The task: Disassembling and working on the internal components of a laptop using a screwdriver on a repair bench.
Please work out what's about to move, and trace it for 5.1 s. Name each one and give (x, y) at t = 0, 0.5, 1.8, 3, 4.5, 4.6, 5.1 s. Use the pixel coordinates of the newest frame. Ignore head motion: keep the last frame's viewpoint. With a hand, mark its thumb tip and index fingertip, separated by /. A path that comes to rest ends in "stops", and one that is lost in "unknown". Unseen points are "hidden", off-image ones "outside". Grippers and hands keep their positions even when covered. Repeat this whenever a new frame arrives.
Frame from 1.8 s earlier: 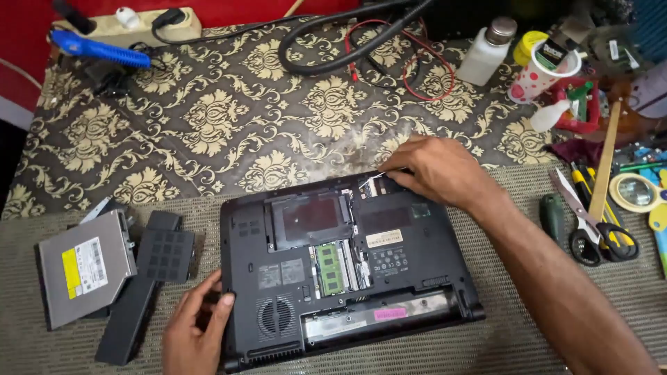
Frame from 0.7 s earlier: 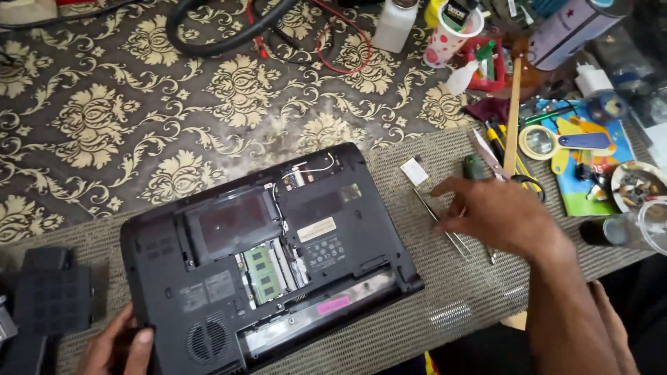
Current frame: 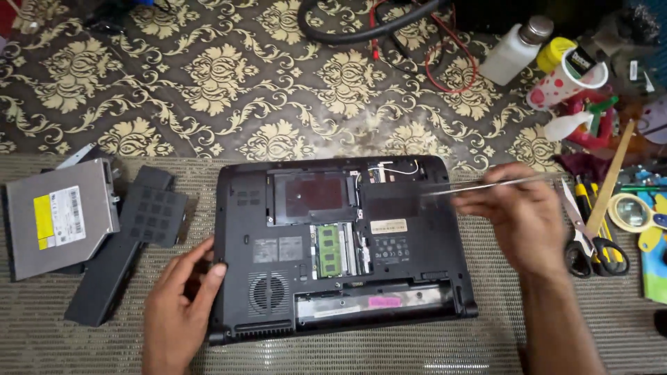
metal tweezers: (485, 185) (416, 181) (396, 187) (408, 179) (406, 162) (404, 162) (412, 170)
left hand: (219, 270)/(210, 237) (219, 267)/(209, 236) (220, 266)/(209, 234) (219, 267)/(210, 236) (222, 262)/(212, 235) (222, 262)/(212, 235) (353, 180)/(350, 179)
right hand: (492, 185)/(487, 179) (393, 187)/(386, 176) (386, 200)/(377, 189) (389, 182)/(386, 173) (394, 167)/(387, 171) (394, 169)/(388, 175) (390, 181)/(387, 171)

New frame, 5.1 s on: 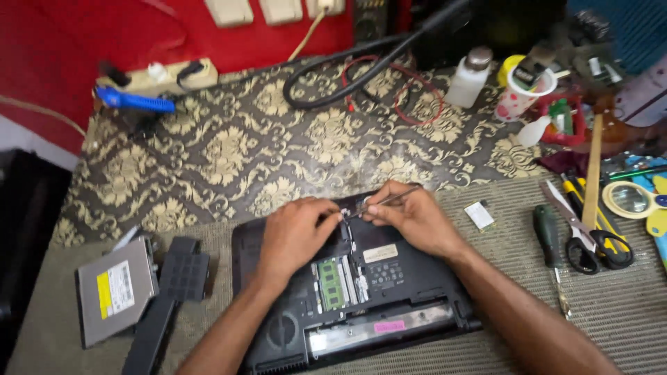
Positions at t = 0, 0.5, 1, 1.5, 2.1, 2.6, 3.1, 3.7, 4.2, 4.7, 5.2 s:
metal tweezers: (388, 199) (392, 200) (477, 155) (349, 185) (385, 188) (401, 184) (444, 174) (477, 185) (474, 188) (476, 189) (470, 191)
thin black antenna wire: (347, 221) (351, 220) (345, 231) (348, 222) (338, 231) hidden hidden hidden hidden hidden hidden
left hand: (340, 217)/(339, 217) (350, 224)/(349, 220) (337, 237)/(338, 235) (341, 235)/(342, 216) (324, 231)/(331, 229) (337, 231)/(335, 231) (328, 231)/(330, 228) (333, 226)/(337, 214) (327, 228)/(327, 218) (342, 222)/(336, 211) (351, 201)/(354, 198)
right hand: (370, 212)/(368, 204) (373, 211)/(371, 201) (458, 160)/(441, 169) (354, 201)/(359, 199) (381, 204)/(384, 201) (392, 196)/(393, 190) (434, 163)/(393, 169) (477, 172)/(446, 182) (470, 174)/(443, 185) (472, 175)/(444, 183) (466, 175)/(440, 183)

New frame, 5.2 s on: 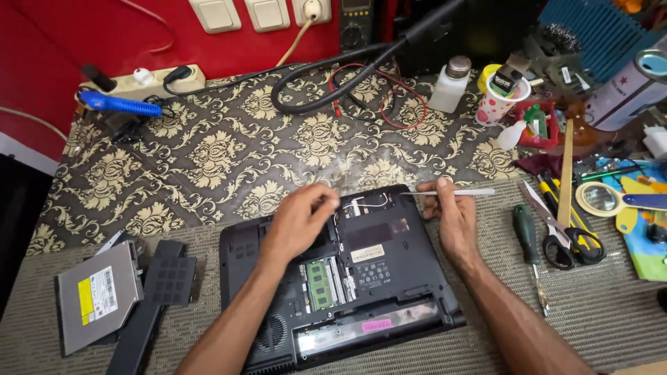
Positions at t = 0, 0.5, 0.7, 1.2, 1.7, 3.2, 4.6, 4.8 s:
metal tweezers: (450, 193) (452, 193) (451, 193) (451, 193) (452, 192) (393, 271) (388, 289) (390, 287)
thin black antenna wire: hidden (335, 236) (335, 238) (333, 236) (341, 253) (312, 234) stops
left hand: (336, 204)/(338, 201) (327, 244)/(333, 238) (333, 242)/(332, 239) (328, 243)/(328, 239) (335, 263)/(340, 259) (328, 260)/(333, 254) stops
right hand: (445, 178)/(422, 186) (443, 179)/(421, 187) (443, 178)/(422, 187) (443, 179)/(422, 188) (444, 180)/(422, 188) (367, 278)/(358, 269) (360, 295)/(349, 284) (367, 292)/(356, 284)

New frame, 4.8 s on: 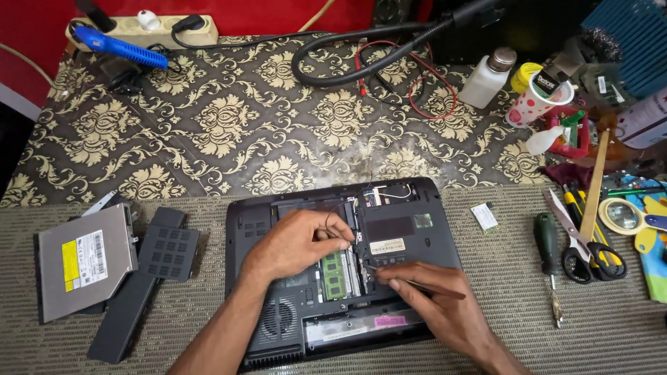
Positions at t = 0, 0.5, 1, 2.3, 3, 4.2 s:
metal tweezers: (419, 284) (410, 292) (509, 247) (498, 245) (500, 244) (461, 191)
thin black antenna wire: (330, 219) (330, 220) (338, 230) (359, 265) (353, 270) (355, 258)
left hand: (346, 248)/(350, 242) (346, 247)/(352, 243) (349, 252)/(357, 249) (361, 262)/(356, 264) (359, 268)/(359, 273) (225, 288)/(224, 265)
right hand: (393, 287)/(380, 277) (380, 296)/(367, 281) (483, 238)/(476, 228) (481, 237)/(473, 227) (483, 238)/(476, 228) (455, 198)/(437, 195)

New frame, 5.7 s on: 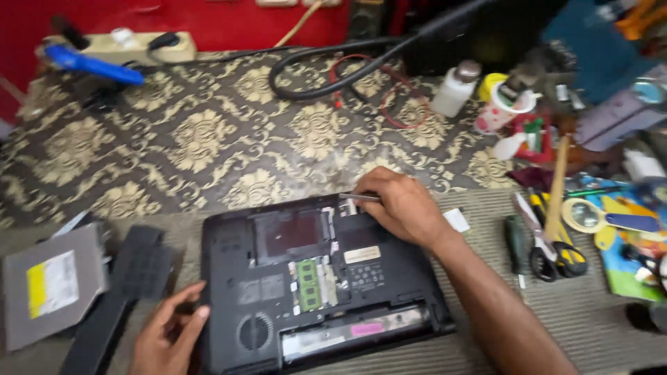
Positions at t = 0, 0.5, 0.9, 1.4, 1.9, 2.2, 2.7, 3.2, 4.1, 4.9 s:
metal tweezers: (361, 197) (425, 178) (375, 202) (380, 204) (388, 184) (377, 186) (368, 198) (355, 190) (338, 173) (342, 179)
white antenna wire: (356, 202) (356, 202) (356, 202) (356, 202) (356, 202) (356, 202) hidden hidden (338, 207) (323, 210)
right hand: (359, 202)/(357, 194) (409, 169)/(387, 172) (361, 212)/(353, 198) (360, 216)/(350, 198) (372, 195)/(363, 190) (363, 197)/(355, 198) (353, 212)/(341, 209) (346, 204)/(337, 201) (338, 183)/(328, 181) (338, 191)/(332, 190)

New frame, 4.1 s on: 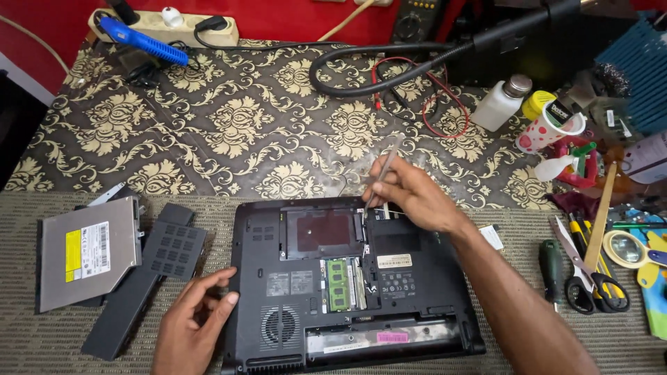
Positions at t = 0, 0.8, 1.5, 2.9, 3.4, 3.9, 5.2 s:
metal tweezers: (381, 176) (386, 182) (410, 156) (395, 189) (439, 174) (428, 177) (448, 168)
white antenna wire: (381, 210) (366, 212) (364, 214) (364, 214) (373, 214) (369, 214) (359, 208)
left hand: (233, 297)/(234, 272) (234, 291)/(234, 268) (233, 289)/(231, 268) (226, 282)/(226, 265) (360, 207)/(358, 204) (359, 216)/(359, 212) (318, 199)/(321, 188)
right hand: (380, 185)/(370, 182) (380, 194)/(374, 192) (428, 180)/(404, 185) (393, 197)/(388, 190) (436, 176)/(434, 167) (417, 193)/(414, 184) (447, 185)/(443, 174)

